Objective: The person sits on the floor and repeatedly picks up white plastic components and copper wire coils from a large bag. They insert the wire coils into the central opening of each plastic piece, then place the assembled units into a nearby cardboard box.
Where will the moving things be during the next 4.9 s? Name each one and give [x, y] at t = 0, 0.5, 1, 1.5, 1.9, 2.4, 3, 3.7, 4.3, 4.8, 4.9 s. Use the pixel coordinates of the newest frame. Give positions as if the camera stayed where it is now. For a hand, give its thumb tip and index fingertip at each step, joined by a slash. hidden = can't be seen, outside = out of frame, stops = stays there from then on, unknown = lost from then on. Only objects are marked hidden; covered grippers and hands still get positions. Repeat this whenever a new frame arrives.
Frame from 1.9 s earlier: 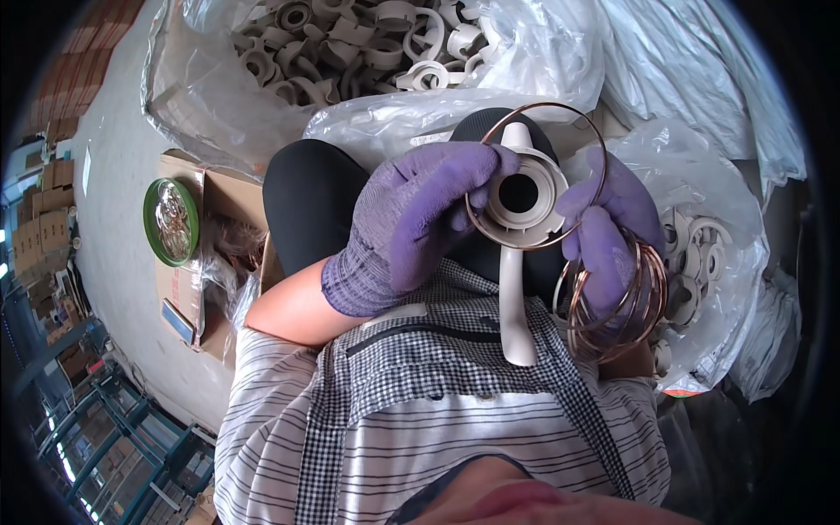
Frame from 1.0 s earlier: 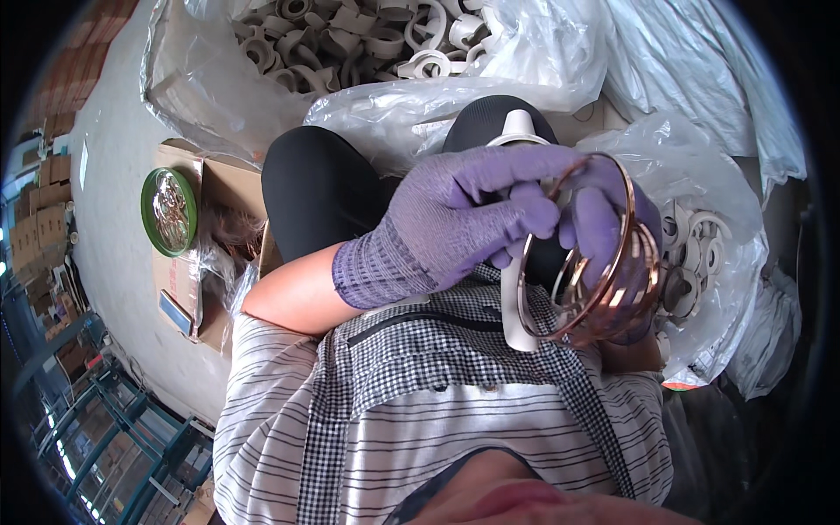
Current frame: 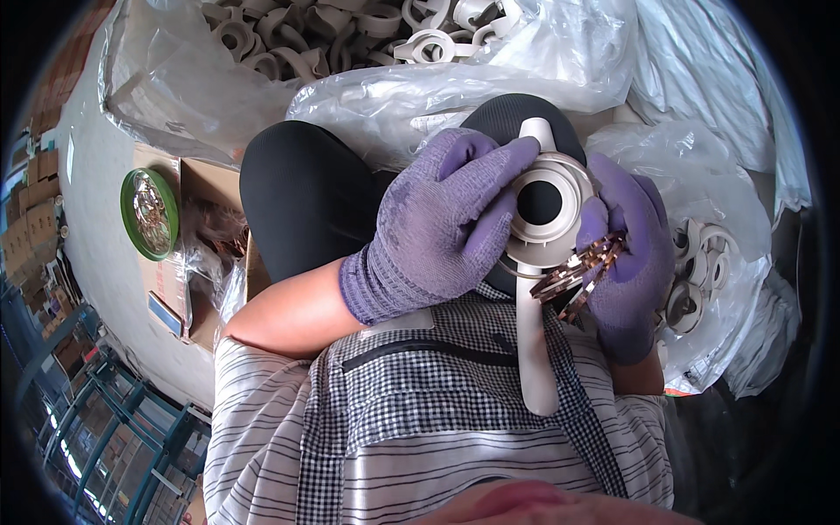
white plastic jug top with handle: [541, 210] [546, 209] [547, 214] [553, 212] [551, 214] [552, 214] [548, 196] [601, 262] [598, 264] [607, 268] [601, 263]
bunch of copper rings: [580, 273] [590, 280] [602, 282] [608, 300] [616, 296] [610, 284] [608, 275] [592, 316] [598, 325] stops
copper ring: [545, 217] [548, 217] [544, 235] [554, 218] [553, 215] [549, 212] [548, 195] [609, 246] [611, 255] [619, 266] [615, 258]
left hand: [501, 196]/[533, 144] [509, 198]/[538, 148] [509, 202]/[534, 154] [524, 212]/[544, 150] [518, 225]/[533, 154] [525, 271]/[547, 152] [523, 253]/[526, 126] [549, 313]/[565, 260] [536, 309]/[570, 262] [536, 304]/[588, 292] [531, 307]/[580, 281]
right hand: [585, 203]/[595, 159] [589, 210]/[596, 165] [600, 207]/[592, 171] [581, 223]/[599, 168] [600, 211]/[591, 168] [562, 276]/[588, 171] [553, 247]/[584, 146] [570, 245]/[573, 189] [654, 251]/[627, 196] [598, 241]/[658, 205] [590, 242]/[653, 206]

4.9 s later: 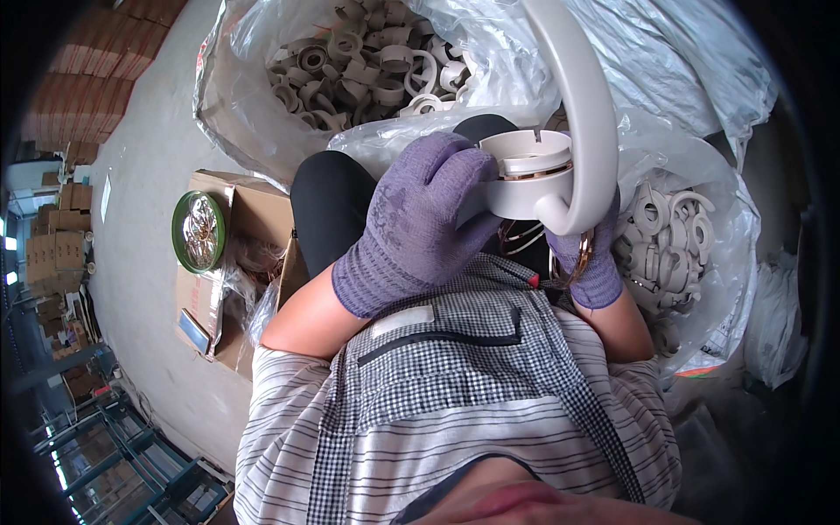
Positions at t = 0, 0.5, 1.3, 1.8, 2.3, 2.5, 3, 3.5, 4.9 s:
white plastic jug top with handle: [528, 177] [524, 156] [661, 212] hidden hidden hidden hidden hidden hidden
white plastic jug top with handle: hidden hidden hidden hidden hidden [394, 61] [387, 34] [480, 177] [507, 157]
bunch of copper rings: [558, 249] [554, 230] [666, 281] [563, 240] [573, 234] [567, 232] [565, 233] [558, 228] [549, 199]
copper ring: [535, 171] [528, 150] hidden hidden hidden hidden hidden hidden hidden
left hand: [487, 217]/[493, 162] [501, 205]/[489, 158] [469, 213]/[464, 158] [383, 98]/[374, 74] [395, 73]/[390, 51] [396, 69]/[389, 50] [375, 25]/[382, 6] [512, 162]/[531, 128] [475, 156]/[487, 164]
right hand: [525, 178]/[562, 141] [525, 153]/[563, 111] [674, 243]/[679, 221] [550, 177]/[537, 170] [554, 181]/[544, 172] [548, 182]/[537, 170] [555, 173]/[538, 166] [526, 171]/[515, 163] [533, 130]/[536, 114]

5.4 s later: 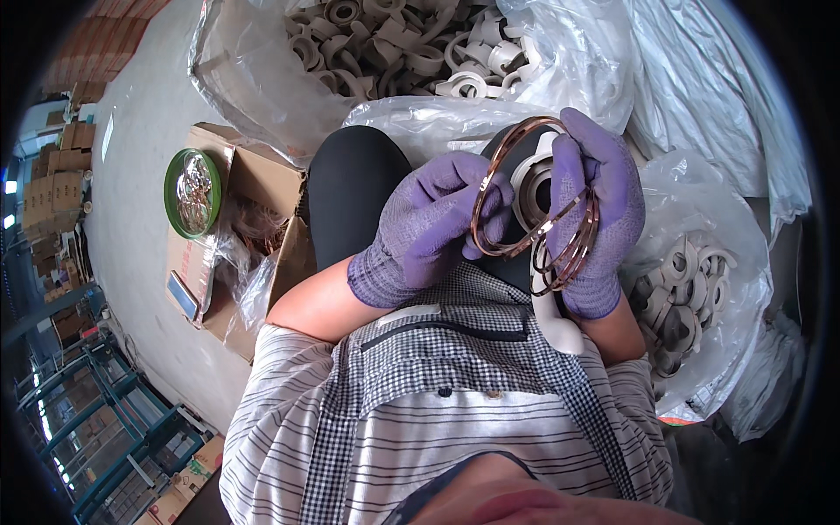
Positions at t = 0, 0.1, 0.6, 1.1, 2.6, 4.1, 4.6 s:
white plastic jug top with handle: [543, 194] [538, 194] [533, 196] [519, 194] [539, 203] [553, 215] [553, 216]
bunch of copper rings: [568, 241] [565, 238] [606, 239] [581, 229] [596, 261] [604, 285] [592, 277]
copper ring: [525, 186] [522, 189] [517, 186] [275, 127] hidden hidden hidden
copper ring: hidden hidden hidden hidden [542, 200] [577, 218] [560, 219]
left hand: [479, 189]/[500, 197] [472, 194]/[498, 200] [451, 176]/[479, 184] [249, 151]/[259, 144] [493, 191]/[505, 171] [523, 224]/[547, 168] [529, 205]/[540, 170]
right hand: [549, 147]/[561, 116] [551, 145]/[561, 119] [590, 152]/[623, 136] [574, 185]/[593, 129] [656, 181]/[613, 139] [607, 199]/[615, 156] [587, 199]/[590, 167]

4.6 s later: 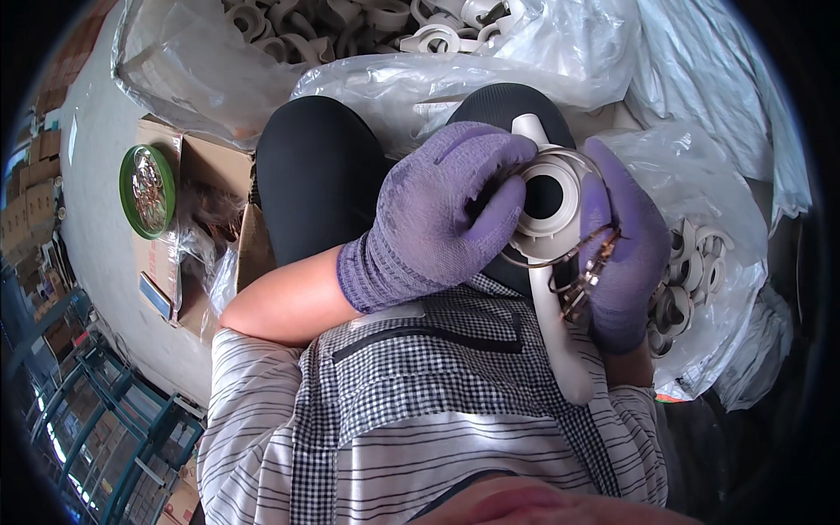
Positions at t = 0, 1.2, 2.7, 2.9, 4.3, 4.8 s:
white plastic jug top with handle: [543, 203] [551, 209] [612, 227] [623, 269] [608, 312] [587, 287]
bunch of copper rings: [587, 276] [603, 275] [579, 312] [579, 320] [580, 354] [566, 338]
copper ring: [551, 207] [551, 209] [622, 199] [642, 255] [627, 310] [609, 274]
left hand: [514, 190]/[528, 148] [532, 281]/[550, 148] [578, 328]/[580, 145] [562, 349]/[621, 289] [548, 365]/[607, 348] [532, 335]/[574, 279]
right hand: [585, 181]/[590, 143] [567, 259]/[585, 169] [608, 239]/[619, 159] [571, 226]/[572, 146] [589, 270]/[698, 276] [590, 272]/[654, 275]

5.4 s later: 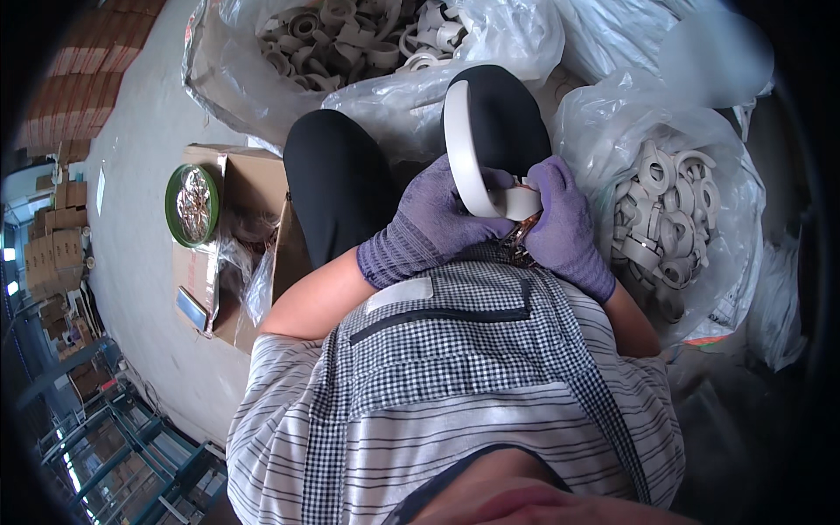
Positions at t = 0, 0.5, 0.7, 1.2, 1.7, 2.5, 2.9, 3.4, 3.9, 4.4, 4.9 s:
white plastic jug top with handle: [512, 197] [515, 209] [519, 215] [672, 192] hidden hidden hidden hidden hidden hidden hidden
white plastic jug top with handle: hidden hidden hidden hidden hidden [363, 47] [363, 32] [339, 29] [432, 97] [485, 125] [484, 102]
bunch of copper rings: [518, 239] [522, 247] [527, 252] [662, 233] [722, 266] [571, 160] [576, 160] [548, 151] [552, 136] [572, 160] [543, 131]
copper ring: [521, 184] [519, 198] [522, 205] hidden hidden hidden hidden hidden hidden hidden hidden
left hand: [505, 233]/[501, 178] [510, 245]/[499, 194] [511, 249]/[505, 201] [482, 173]/[471, 126] [446, 150]/[435, 115] [361, 55]/[368, 36] [364, 36]/[359, 21] [341, 47]/[344, 28] [395, 90]/[385, 90] [484, 175]/[481, 127] [499, 120]/[494, 102]
right hand: [504, 212]/[527, 173] [507, 233]/[528, 188] [510, 237]/[529, 195] [673, 213]/[678, 203] [718, 264]/[726, 260] [540, 113]/[527, 108] [544, 104]/[529, 111] [516, 98]/[496, 93] [497, 85]/[476, 61] [550, 102]/[540, 82] [521, 69]/[522, 45]

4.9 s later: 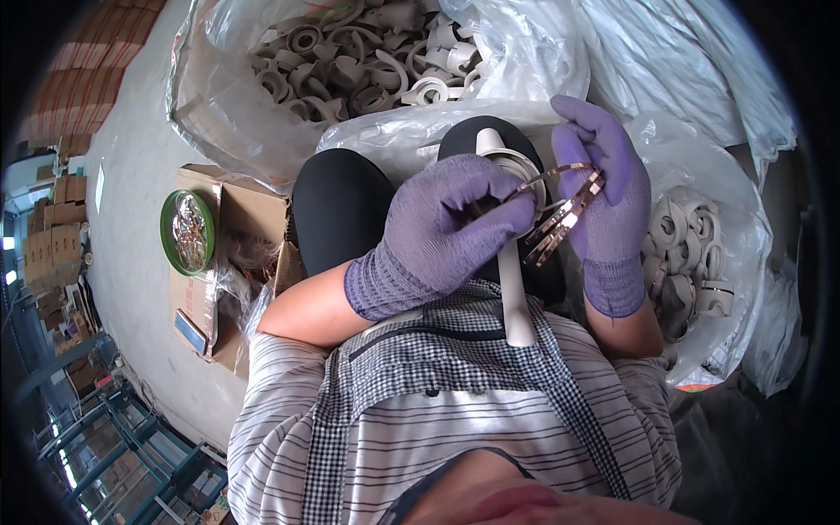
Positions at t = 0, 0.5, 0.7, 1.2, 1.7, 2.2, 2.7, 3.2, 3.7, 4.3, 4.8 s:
white plastic jug top with handle: [505, 188] [505, 193] [506, 192] [505, 194] [501, 193] [498, 191] [494, 194] [515, 196] [504, 197] [503, 201] [506, 205]
bunch of copper rings: [564, 218] [705, 299] [677, 262] [631, 286] [618, 289] [616, 291] [613, 303] [566, 250] [545, 253] [550, 253] [550, 261]
copper ring: [538, 186] [525, 187] [530, 191] [525, 190] [532, 190] [541, 187] [548, 189] [517, 195] [505, 197] [503, 201] [504, 205]
left hand: [521, 215]/[517, 186] [477, 160]/[491, 174] [475, 161]/[494, 176] [470, 162]/[492, 178] [453, 148]/[504, 168] [395, 135]/[486, 141] [473, 190]/[484, 155] [492, 172]/[490, 144] [473, 177]/[486, 144] [467, 185]/[484, 156] [480, 240]/[485, 158]
right hand: [550, 141]/[555, 108] [729, 242]/[728, 222] [701, 196]/[678, 213] [638, 235]/[590, 206] [581, 218]/[589, 143] [580, 222]/[624, 144] [577, 241]/[633, 154] [552, 196]/[555, 156] [541, 193]/[536, 150] [522, 259]/[537, 167] [526, 264]/[539, 168]

